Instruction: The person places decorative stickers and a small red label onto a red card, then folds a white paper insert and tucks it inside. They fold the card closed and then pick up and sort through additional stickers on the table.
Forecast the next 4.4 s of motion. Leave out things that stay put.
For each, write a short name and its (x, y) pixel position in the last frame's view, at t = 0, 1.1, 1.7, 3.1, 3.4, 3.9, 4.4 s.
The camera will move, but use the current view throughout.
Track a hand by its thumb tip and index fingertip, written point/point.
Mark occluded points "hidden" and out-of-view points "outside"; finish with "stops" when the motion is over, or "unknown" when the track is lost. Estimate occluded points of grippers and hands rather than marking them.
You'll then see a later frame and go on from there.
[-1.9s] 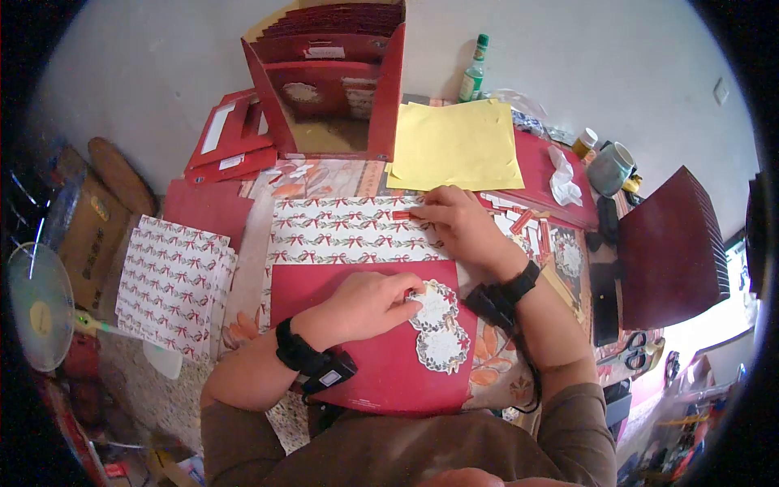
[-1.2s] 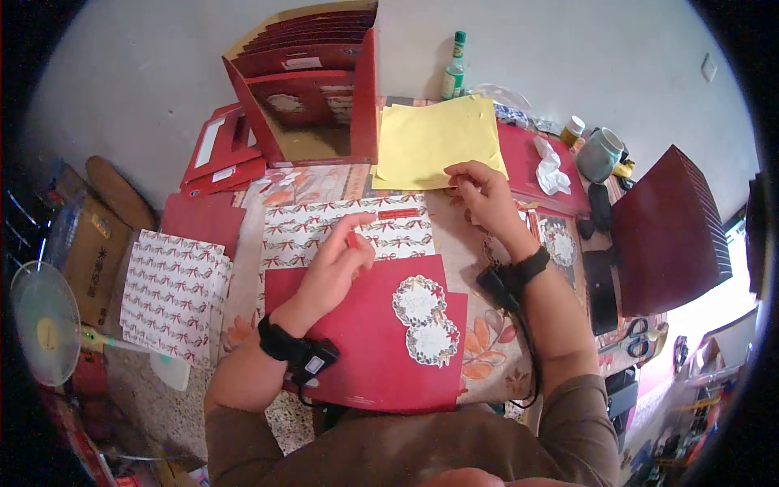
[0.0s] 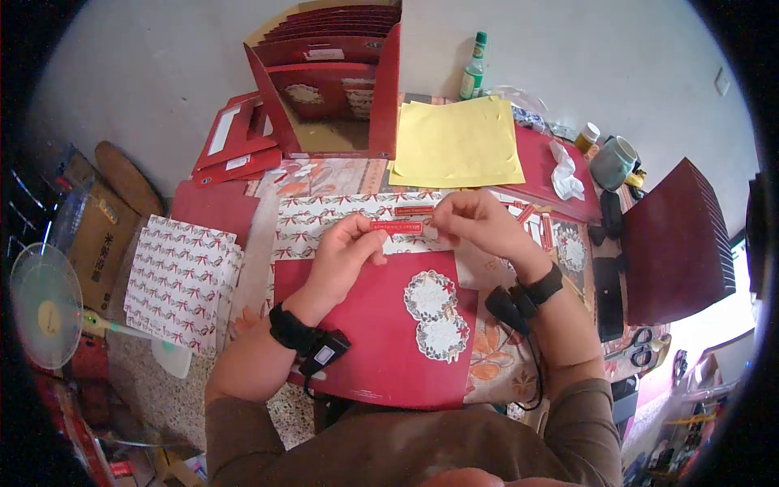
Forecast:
small red label strip: (397, 228) (405, 250) (406, 250) (426, 225) (418, 236) stops
left hand: (382, 233)/(378, 238) (398, 257)/(397, 253) (393, 253)/(393, 256) (407, 308)/(412, 274) (406, 310)/(412, 275) (406, 310)/(410, 274) (405, 309)/(399, 269)
right hand: (434, 222)/(434, 230) (412, 242)/(417, 246) (420, 255)/(412, 240) (434, 228)/(438, 221) (427, 242)/(432, 234) (436, 241)/(438, 231) (427, 243)/(433, 235)

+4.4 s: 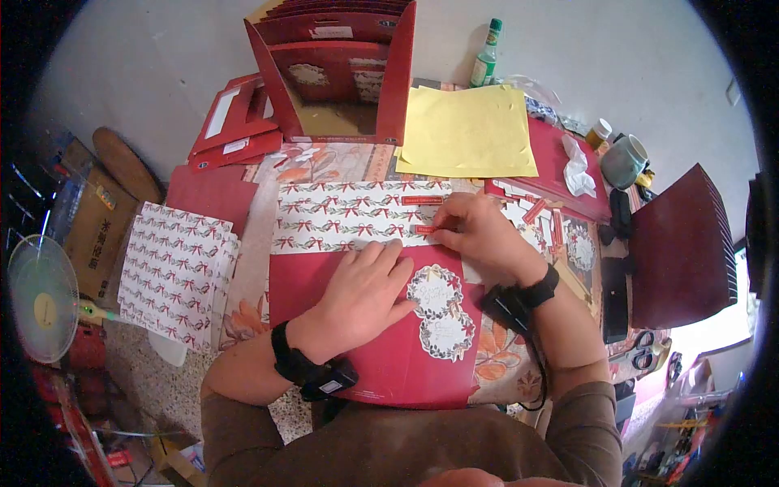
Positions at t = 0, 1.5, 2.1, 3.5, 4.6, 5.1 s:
right hand: (436, 236)/(442, 228) (434, 238)/(439, 231) (435, 239)/(438, 230) (432, 236)/(436, 229) (432, 237)/(434, 228) (458, 207)/(455, 204)

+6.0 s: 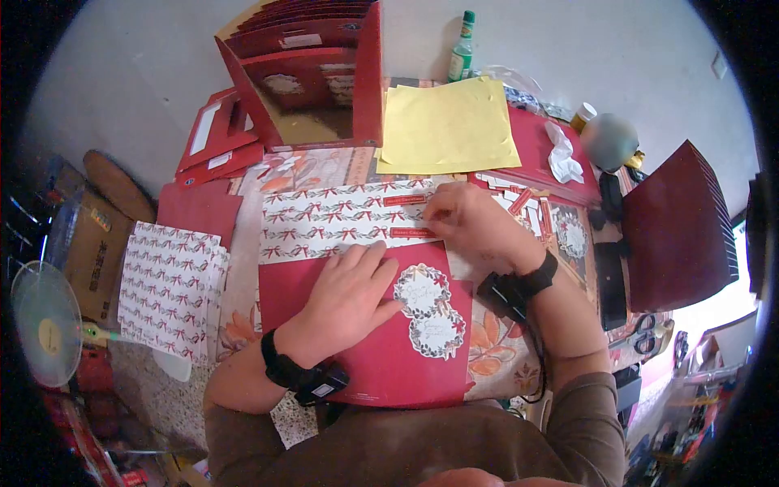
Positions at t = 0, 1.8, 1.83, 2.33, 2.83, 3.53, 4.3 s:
right hand: (435, 226)/(432, 220) (425, 238)/(424, 226) (424, 238)/(425, 226) (426, 239)/(427, 228) (425, 240)/(428, 229) (425, 240)/(428, 228) (428, 239)/(419, 233)

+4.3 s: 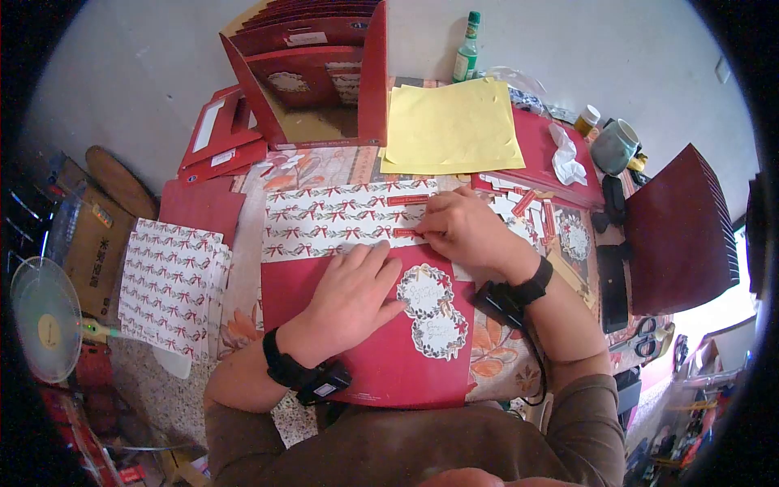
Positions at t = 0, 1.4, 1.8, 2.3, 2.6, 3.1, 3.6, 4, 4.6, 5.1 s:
red wreath card with white inside: (366, 338) (366, 338) (366, 338) (366, 338) (366, 338) (366, 338) (366, 338) (366, 338) (366, 338) (361, 308)
second red wreath card: (357, 292) (357, 292) (357, 292) (357, 292) (357, 292) (357, 292) (357, 292) (357, 292) (355, 288) (347, 257)
white paper with ribbon pattern: (352, 219) (352, 219) (352, 219) (352, 219) (352, 219) (352, 219) (352, 219) (352, 219) (349, 218) (337, 197)
right hand: (432, 239)/(423, 233) (447, 225)/(443, 217) (433, 235)/(438, 229) (435, 235)/(438, 228) (438, 234)/(436, 225) (430, 243)/(428, 236) (434, 247)/(427, 240) (446, 220)/(438, 210) (442, 216)/(437, 209) (452, 213)/(447, 202)

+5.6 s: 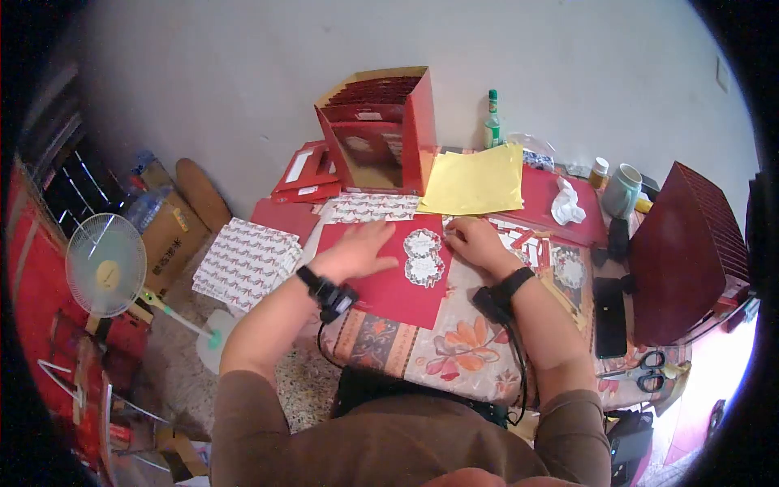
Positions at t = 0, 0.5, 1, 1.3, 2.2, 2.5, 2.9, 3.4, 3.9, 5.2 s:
red wreath card with white inside: (380, 278) (374, 322) (370, 277) (358, 205) (399, 205) (405, 205) (396, 239) (404, 235) (408, 241) (405, 234)
second red wreath card: (381, 250) (364, 238) stops
white paper with ribbon pattern: (375, 208) (362, 197) stops
left hand: (396, 267)/(390, 226) (371, 377)/(377, 330) (305, 307)/(316, 287) (306, 202)/(313, 190) (374, 235)/(381, 231) (374, 236)/(383, 232) (368, 230)/(383, 224) (376, 238)/(390, 230) (375, 240)/(382, 239) (377, 239)/(384, 226)
right hand: (448, 235)/(449, 231) (440, 244)/(442, 236) (442, 242)/(441, 232) (450, 211)/(432, 220) (433, 232)/(427, 228) (436, 232)/(428, 228) (429, 235)/(415, 224) (435, 232)/(425, 230) (437, 240)/(433, 242) (432, 231)/(425, 225)

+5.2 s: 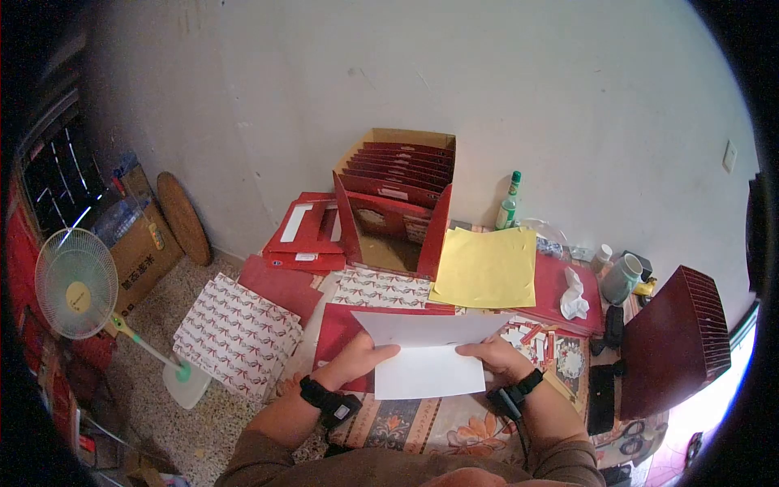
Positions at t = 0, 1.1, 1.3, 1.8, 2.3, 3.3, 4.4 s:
red wreath card with white inside: (428, 349) (433, 356) (432, 359) (428, 308) (415, 292) (431, 296) (442, 361)
left hand: (396, 350)/(401, 333) (402, 355)/(412, 345) (397, 351)/(409, 341) (396, 349)/(399, 325) (389, 323)/(398, 320) (384, 323)/(397, 320) (402, 361)/(412, 351)
right hand: (457, 348)/(447, 336) (458, 352)/(444, 344) (459, 351)/(447, 340) (447, 344)/(439, 335) (449, 342)/(434, 346) (467, 318)/(458, 312) (466, 335)/(455, 337)

